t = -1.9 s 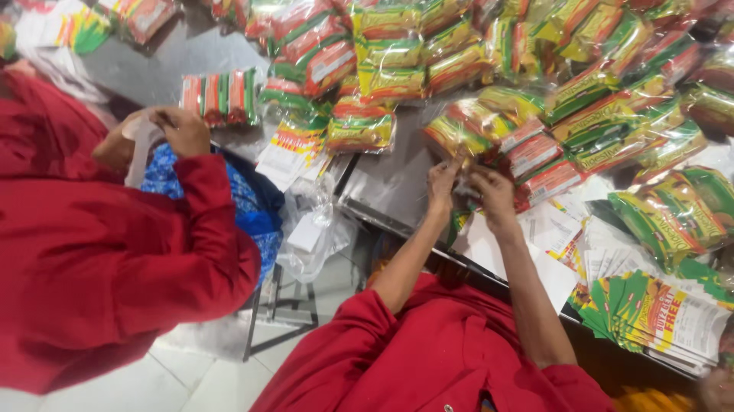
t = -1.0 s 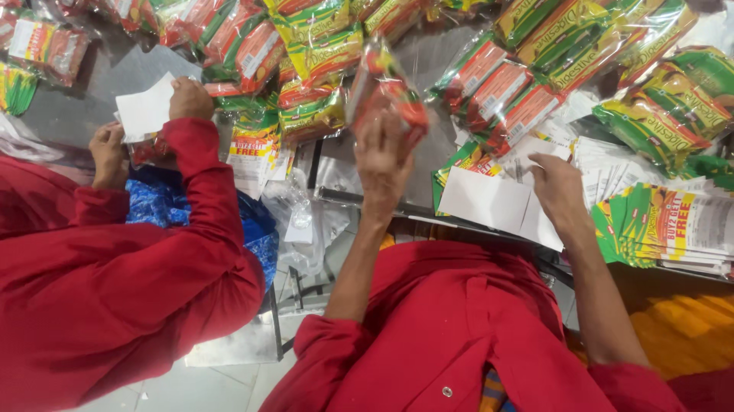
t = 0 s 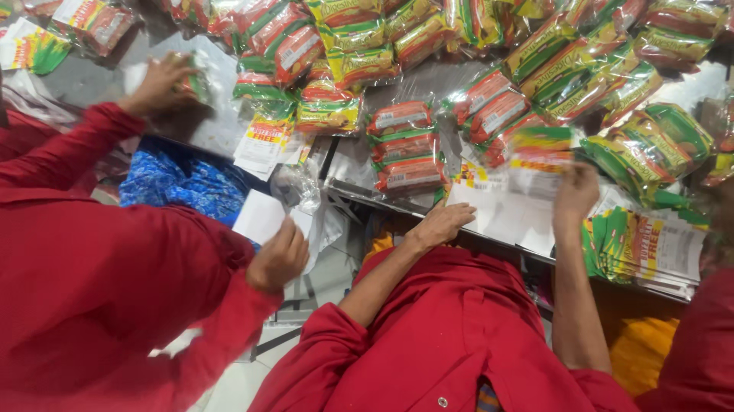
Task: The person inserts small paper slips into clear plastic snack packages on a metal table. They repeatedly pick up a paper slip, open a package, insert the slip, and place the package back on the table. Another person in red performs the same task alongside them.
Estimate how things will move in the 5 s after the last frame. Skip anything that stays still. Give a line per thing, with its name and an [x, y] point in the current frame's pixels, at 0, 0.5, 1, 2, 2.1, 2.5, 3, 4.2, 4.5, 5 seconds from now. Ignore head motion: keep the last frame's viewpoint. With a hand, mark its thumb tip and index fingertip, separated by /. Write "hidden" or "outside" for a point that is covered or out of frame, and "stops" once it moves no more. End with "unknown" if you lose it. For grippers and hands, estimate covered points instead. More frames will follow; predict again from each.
red-green biscuit multipack: [406, 147] [406, 147] [406, 147] [406, 147] [406, 147] [406, 147] [406, 147] [403, 142] [404, 145] [408, 166]
printed promo slip: [541, 160] [540, 202] [574, 165] [503, 192] [503, 192] [485, 182] [484, 182] [408, 145] [411, 149] [418, 170]
left hand: [460, 224]/[475, 215] [509, 215]/[505, 203] [536, 215]/[538, 210] [507, 204]/[506, 199] [507, 205]/[506, 200] [504, 205]/[503, 203] [502, 203]/[500, 201] [391, 129]/[384, 120] [391, 141]/[372, 140] [411, 183]/[406, 172]
right hand: [564, 162]/[568, 162] [578, 196]/[588, 200] [598, 183]/[604, 174] [529, 202]/[525, 197] [533, 201]/[525, 198] [519, 206]/[519, 201] [515, 208]/[514, 200] [433, 160]/[426, 156] [434, 158]/[442, 146] [438, 159]/[452, 139]

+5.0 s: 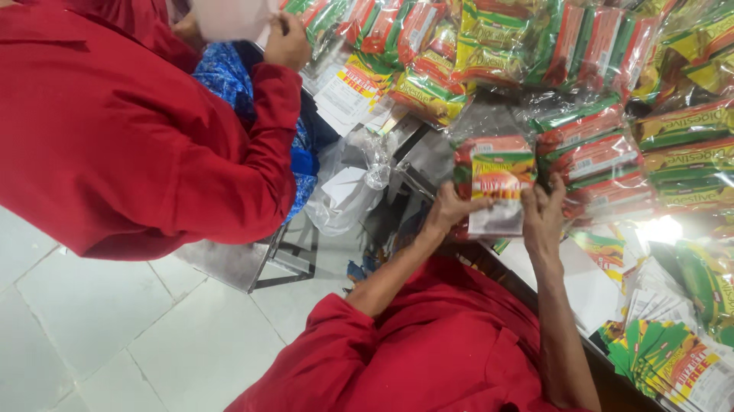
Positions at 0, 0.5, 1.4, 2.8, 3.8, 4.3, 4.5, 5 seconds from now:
red-green biscuit multipack: [591, 160] [549, 172] [707, 208] [707, 208] [707, 208] [707, 208] [707, 208] [562, 122]
printed promo slip: hidden hidden [591, 281] [626, 273] [558, 261] [582, 280] [693, 319] [535, 150]
white backing sheet: hidden hidden hidden hidden hidden [539, 241] [545, 259] [545, 259]
left hand: [489, 204]/[487, 189] outside/[424, 4] [504, 246]/[520, 234] [574, 313]/[571, 307] [572, 290]/[570, 290] [550, 272]/[547, 272] [511, 240]/[506, 242] [518, 162]/[514, 168]
right hand: [528, 192]/[549, 176] [573, 199]/[568, 190] [617, 298]/[621, 297] [668, 295]/[667, 295] [576, 300]/[578, 290] [620, 309]/[612, 308] [706, 337]/[706, 334] [525, 192]/[529, 184]

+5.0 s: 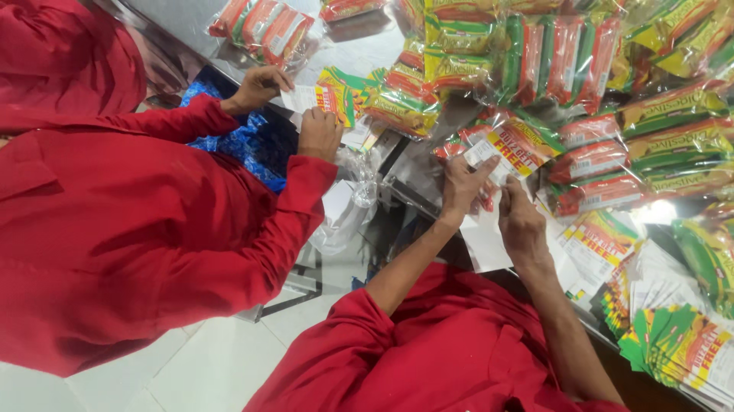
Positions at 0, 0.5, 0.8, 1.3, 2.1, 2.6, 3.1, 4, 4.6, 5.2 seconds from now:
red-green biscuit multipack: [495, 151] [490, 135] [487, 165] [502, 195] hidden hidden hidden hidden hidden hidden
printed promo slip: [512, 149] [490, 156] [484, 165] [492, 195] hidden hidden hidden hidden hidden hidden
printed promo slip: hidden hidden hidden hidden hidden hidden [576, 255] [607, 268] [563, 258] [558, 266]
white backing sheet: [539, 246] [539, 246] [539, 246] [539, 246] [533, 260] [469, 185] [462, 182] stops
left hand: [497, 162]/[495, 168] [472, 168]/[429, 147] [474, 162]/[467, 158] [468, 193]/[466, 189] [519, 224]/[525, 194] [435, 250]/[465, 200] [516, 266]/[519, 246] [540, 266]/[535, 258] [556, 278]/[555, 274] [542, 274]/[542, 271]
right hand: [506, 192]/[510, 184] [516, 145]/[529, 136] [504, 129]/[518, 143] [523, 181]/[526, 158] [623, 273]/[628, 268] [571, 260]/[596, 237] [626, 234]/[628, 237] [649, 292]/[643, 289] [565, 291]/[579, 283] [582, 286]/[575, 287]

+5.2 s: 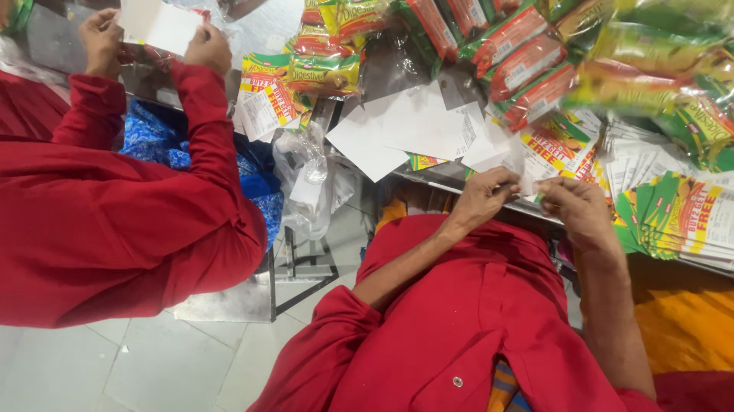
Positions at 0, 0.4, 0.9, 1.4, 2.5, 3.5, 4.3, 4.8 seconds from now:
red-green biscuit multipack: [523, 66] [523, 66] [502, 91] [486, 122] hidden hidden hidden hidden
printed promo slip: [528, 172] [722, 115] [592, 114] [501, 118] hidden hidden hidden hidden
printed promo slip: hidden hidden hidden hidden hidden [528, 165] [527, 165] [552, 134]
white backing sheet: hidden [470, 124] hidden hidden [394, 126] stops
left hand: [512, 185]/[512, 182] [445, 137]/[440, 131] [489, 156]/[510, 122] [491, 132]/[495, 103] outside [487, 155]/[483, 149] [494, 166]/[500, 156] [505, 185]/[509, 188]
right hand: [554, 183]/[548, 187] outside/[717, 163] [635, 160]/[623, 150] [527, 150]/[515, 139] [575, 137]/[574, 126] [531, 182]/[535, 183] [542, 182]/[564, 161] [570, 151]/[600, 135]

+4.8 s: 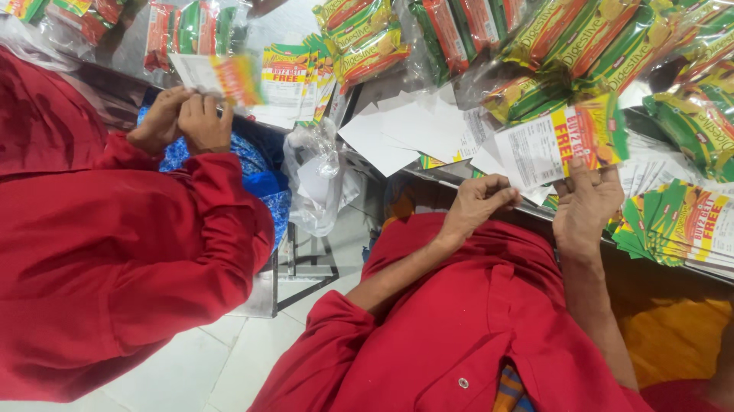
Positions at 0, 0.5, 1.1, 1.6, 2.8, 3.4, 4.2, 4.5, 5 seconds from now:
yellow-green biscuit multipack: [539, 109] [539, 109] [539, 109] [567, 96] [496, 132] hidden hidden hidden hidden
printed promo slip: [560, 142] [501, 151] [644, 151] [689, 154] [509, 142] hidden hidden hidden hidden
white backing sheet: hidden hidden [444, 125] [422, 118] [422, 118] [422, 118] [415, 73] [394, 70] [448, 109]
left hand: [512, 190]/[516, 193] [513, 186]/[512, 181] [420, 127]/[415, 115] [584, 155]/[602, 144] [480, 130]/[462, 118] [322, 18]/[310, 12] [393, 97]/[386, 88] [387, 121]/[372, 110] [456, 132]/[447, 114]
right hand: [577, 159]/[606, 144] [523, 189]/[529, 178] [693, 181]/[685, 181] [709, 207]/[705, 208] [564, 157]/[557, 148] [568, 161]/[565, 154] [514, 152]/[517, 141] [467, 157]/[463, 150] [518, 167]/[516, 173]

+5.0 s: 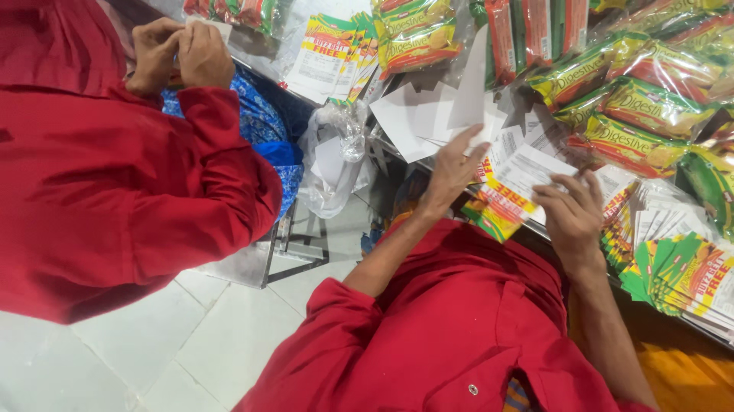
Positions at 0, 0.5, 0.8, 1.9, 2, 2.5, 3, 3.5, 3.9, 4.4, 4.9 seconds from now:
red-green biscuit multipack: [533, 32] [533, 32] [533, 32] [533, 32] [533, 32] [533, 32] [533, 32] [514, 20] [523, 15] [501, 5] hidden
printed promo slip: [516, 189] [555, 192] [560, 198] [545, 177] [545, 175] [555, 187] [719, 177] [534, 30] [506, 47] [484, 28] hidden
left hand: [488, 146]/[482, 125] [515, 169]/[518, 171] [519, 174]/[519, 176] [555, 212]/[558, 211] [556, 214]/[558, 215] [551, 221]/[551, 218] [436, 106]/[423, 100] [460, 64]/[452, 74] [495, 53]/[475, 58] [444, 49]/[431, 46] [454, 14]/[467, 6]
right hand: [542, 193]/[539, 198] [639, 209]/[647, 195] [601, 253]/[611, 246] [558, 221]/[568, 207] [561, 217]/[571, 207] [573, 218]/[565, 212] [715, 234]/[706, 226] [524, 67]/[525, 63] [532, 41]/[534, 50] [572, 24]/[570, 19] [589, 179]/[633, 130]

